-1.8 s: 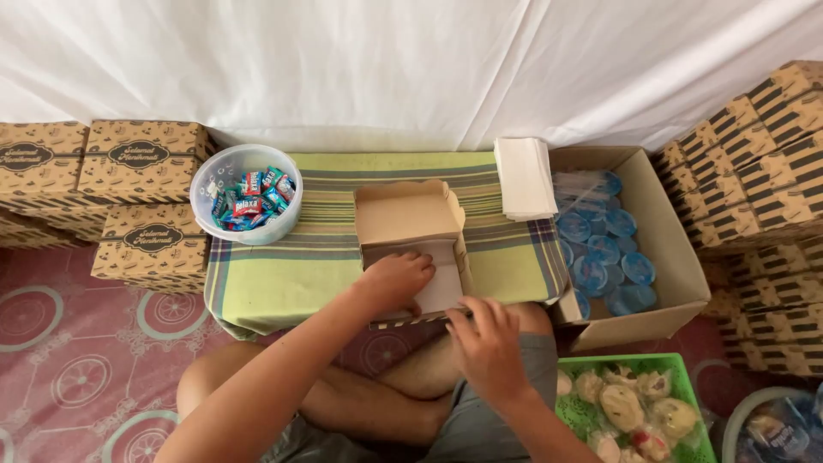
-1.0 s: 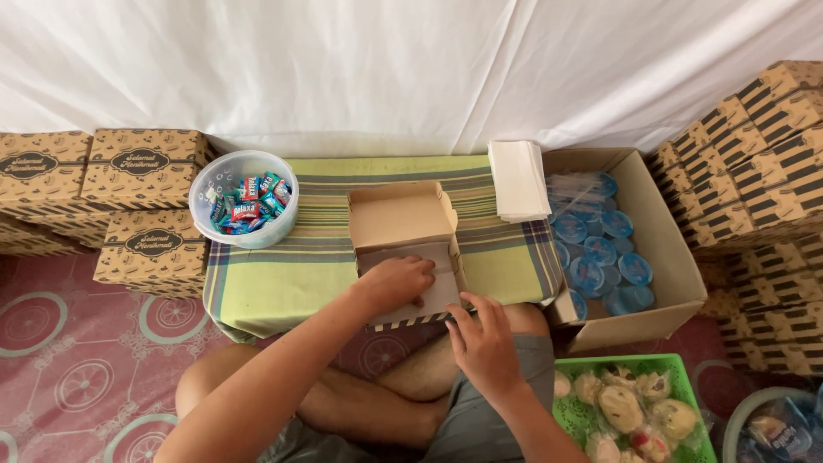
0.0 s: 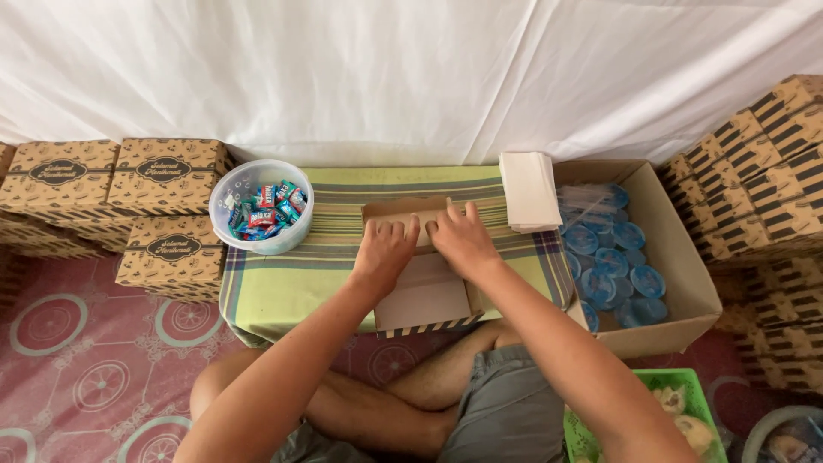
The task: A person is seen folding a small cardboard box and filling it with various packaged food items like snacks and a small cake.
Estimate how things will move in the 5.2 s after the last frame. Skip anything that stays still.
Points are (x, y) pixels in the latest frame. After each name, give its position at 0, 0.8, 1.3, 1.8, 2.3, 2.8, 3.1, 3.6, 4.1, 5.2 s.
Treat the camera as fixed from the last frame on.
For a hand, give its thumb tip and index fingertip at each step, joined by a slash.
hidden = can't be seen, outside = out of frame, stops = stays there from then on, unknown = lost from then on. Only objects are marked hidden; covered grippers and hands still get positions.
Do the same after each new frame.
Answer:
left hand: (376, 261)/(410, 216) (421, 314)/(426, 283) (420, 316)/(434, 275) (414, 324)/(410, 280) (418, 319)/(417, 279) (419, 319)/(415, 279) (417, 318)/(411, 282) (415, 310)/(406, 285) (434, 313)/(440, 281) (398, 347)/(360, 308)
right hand: (452, 237)/(438, 227) (447, 234)/(441, 235) (449, 235)/(441, 231) (445, 235)/(439, 231) (445, 236)/(439, 231) (447, 247)/(440, 232) (447, 238)/(440, 231) (446, 239)/(441, 230) (462, 253)/(470, 221) (483, 334)/(493, 304)

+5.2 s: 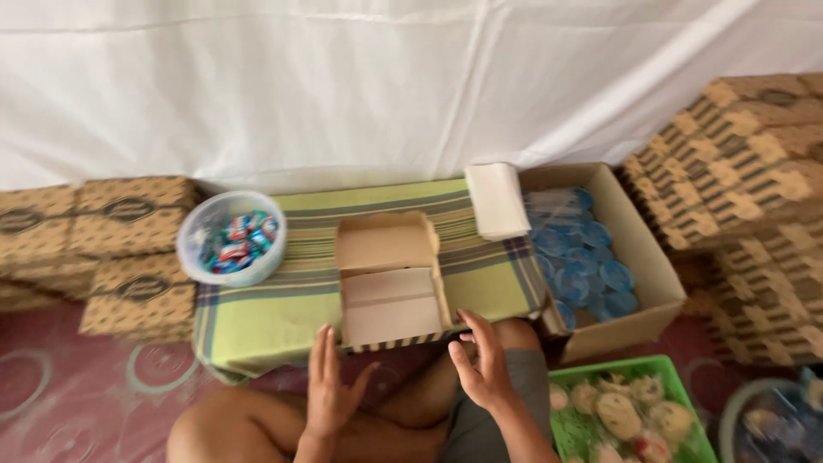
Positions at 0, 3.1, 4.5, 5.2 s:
water cup with blue lid: hidden (592, 304) (423, 403) (414, 381)
left hand: (373, 364)/(331, 330) (448, 428)/(418, 386) (436, 402)/(427, 372) (428, 418)/(399, 373)
right hand: (455, 342)/(462, 311) (588, 322)/(602, 268) (416, 434)/(428, 363) (417, 403)/(420, 357)

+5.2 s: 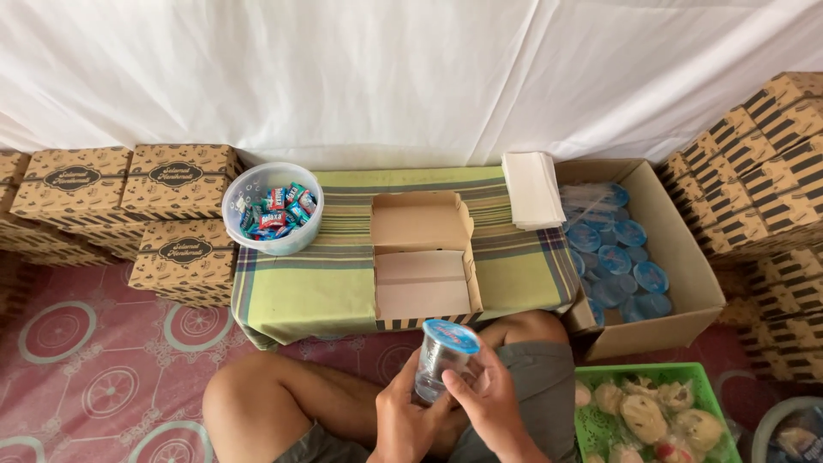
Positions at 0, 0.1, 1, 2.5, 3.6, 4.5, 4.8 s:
water cup with blue lid: (442, 359) (443, 362) (400, 288) stops
thin clear straw: hidden hidden hidden hidden hidden (614, 250) (504, 330)
left hand: (454, 394)/(428, 350) (456, 400)/(424, 349) (404, 330)/(371, 285) (395, 328)/(369, 291) (385, 326)/(369, 293) (390, 332)/(364, 297) (465, 359)/(458, 332)
right hand: (445, 379)/(450, 336) (444, 379)/(445, 346) (398, 290)/(407, 262) (443, 288)/(447, 263) (609, 264)/(605, 243) (608, 270)/(607, 261) (515, 347)/(505, 342)

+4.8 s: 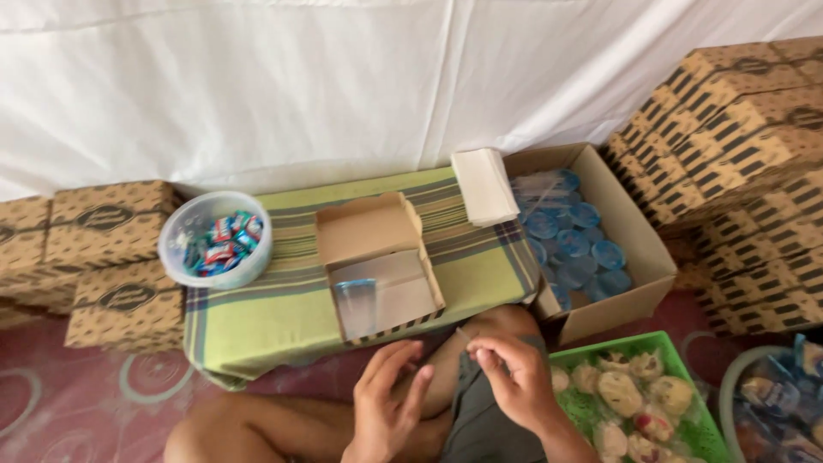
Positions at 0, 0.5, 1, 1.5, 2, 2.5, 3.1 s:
thin clear straw: (467, 338) (424, 388) (422, 376) (425, 367) (416, 373) (398, 266) (364, 261)
left hand: (429, 375)/(419, 348) (420, 385)/(413, 365) (396, 370)/(385, 340) (382, 369)/(385, 359) (374, 382)/(377, 380) (370, 398)/(363, 381) (386, 407)/(383, 394)
right hand: (479, 354)/(469, 350) (436, 403)/(424, 399) (444, 393)/(437, 383) (465, 376)/(461, 368) (461, 372)/(457, 363) (431, 286)/(425, 278) (388, 257)/(383, 253)

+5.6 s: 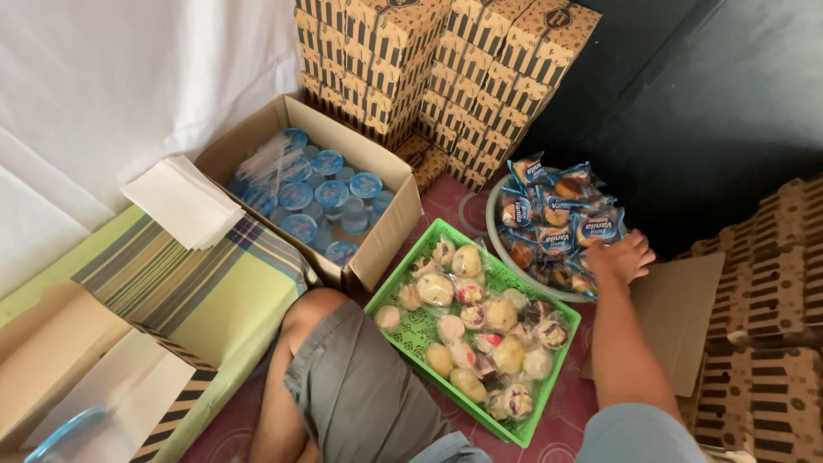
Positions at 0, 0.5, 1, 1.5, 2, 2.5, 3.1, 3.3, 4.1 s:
Susu Vanila cake packet: (597, 228) (577, 210) outside outside outside outside outside outside outside
right hand: (598, 241)/(631, 234) (577, 220)/(600, 218) (353, 461)/(338, 421) outside outside outside outside outside outside

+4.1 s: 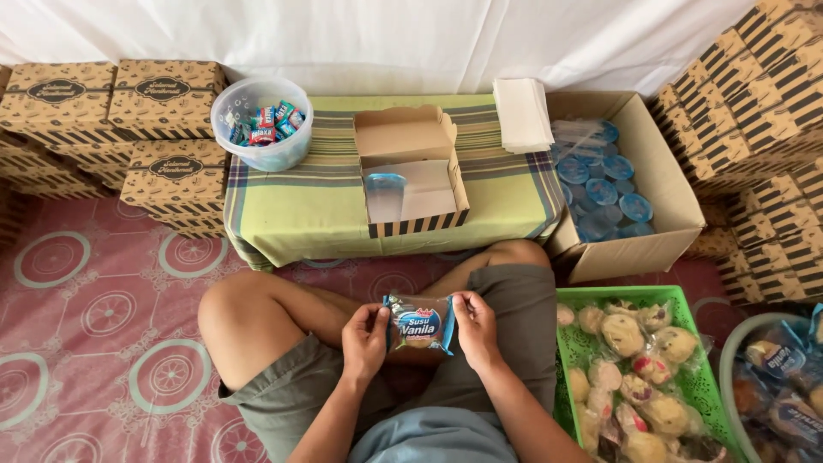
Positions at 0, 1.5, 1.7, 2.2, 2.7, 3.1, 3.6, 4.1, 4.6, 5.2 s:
Susu Vanila cake packet: (419, 324) (426, 330) (434, 327) (433, 328) (428, 326) (428, 324) (414, 311) (411, 308) (411, 302) (425, 276)
left hand: (385, 312)/(389, 311) (395, 317)/(404, 317) (390, 315)/(398, 317) (398, 324)/(405, 326) (399, 325)/(408, 327) (400, 318)/(411, 319) (389, 316)/(395, 312) (383, 313)/(388, 308) (384, 311)/(395, 311) (378, 282)/(389, 280)
right hand: (456, 298)/(449, 298) (458, 297)/(451, 297) (462, 295)/(454, 294) (464, 296)/(460, 293) (463, 296)/(457, 294) (461, 295)/(455, 291) (458, 305)/(444, 306) (450, 303)/(436, 316) (454, 308)/(441, 306) (461, 274)/(455, 277)

